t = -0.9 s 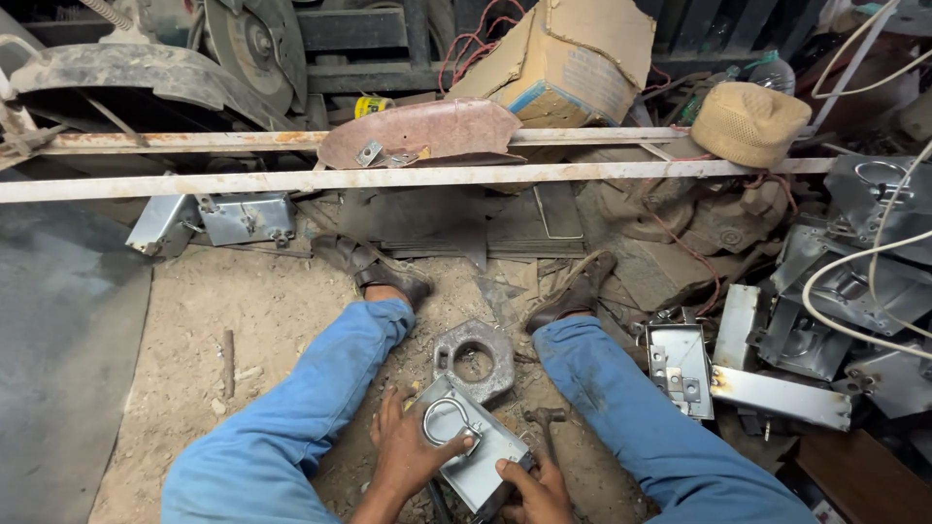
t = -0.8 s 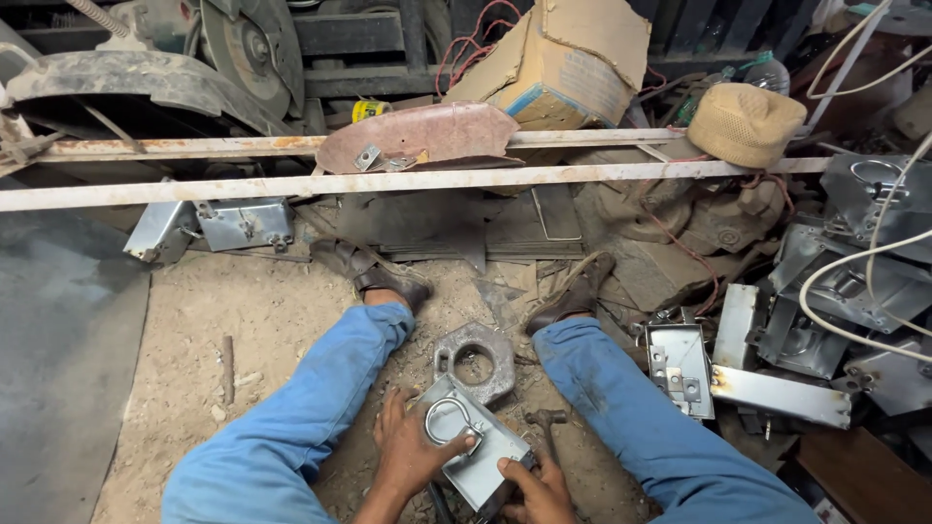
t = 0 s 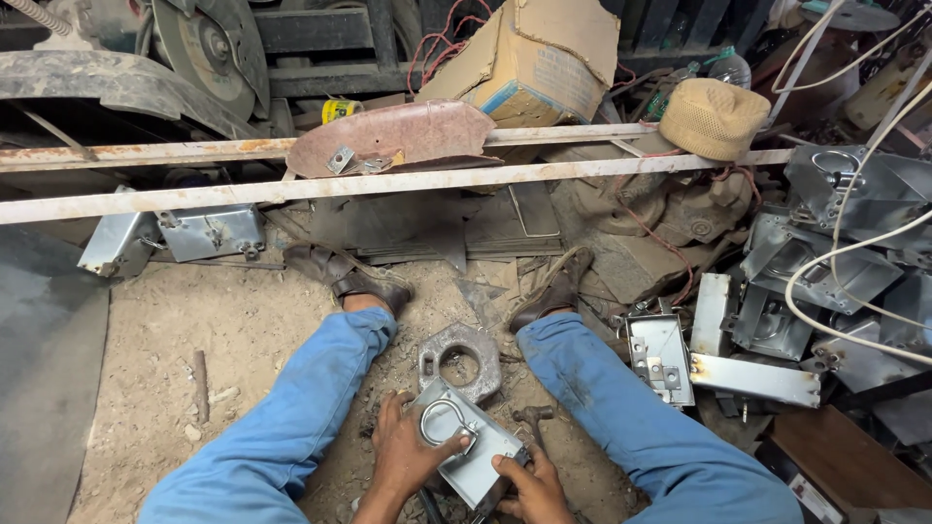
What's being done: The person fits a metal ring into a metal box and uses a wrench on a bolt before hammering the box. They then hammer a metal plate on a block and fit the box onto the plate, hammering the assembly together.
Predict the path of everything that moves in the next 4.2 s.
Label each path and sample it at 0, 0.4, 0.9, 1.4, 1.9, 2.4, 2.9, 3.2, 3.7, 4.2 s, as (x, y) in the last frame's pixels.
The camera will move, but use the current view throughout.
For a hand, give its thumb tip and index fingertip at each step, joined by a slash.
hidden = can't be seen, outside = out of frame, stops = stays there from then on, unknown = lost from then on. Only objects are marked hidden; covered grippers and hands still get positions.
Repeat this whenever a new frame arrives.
galvanized metal box with ring: (466, 444) (465, 442) (467, 440) (512, 388) (480, 406) (484, 408) (483, 404) stops
left hand: (469, 446)/(425, 403) (470, 446)/(426, 407) (469, 445)/(426, 409) (443, 407)/(417, 378) (433, 400)/(419, 381) (433, 404)/(420, 382) (434, 408)/(422, 384) (435, 409)/(424, 387) (438, 409)/(430, 391) (436, 407)/(430, 393)
right hand: (500, 454)/(517, 447) (499, 452)/(516, 445) (500, 455)/(519, 446) (534, 426)/(566, 388) (494, 466)/(469, 436) (499, 468)/(480, 420) (500, 463)/(491, 406) (499, 461)/(494, 402) (501, 458)/(498, 400) (499, 452)/(496, 400)

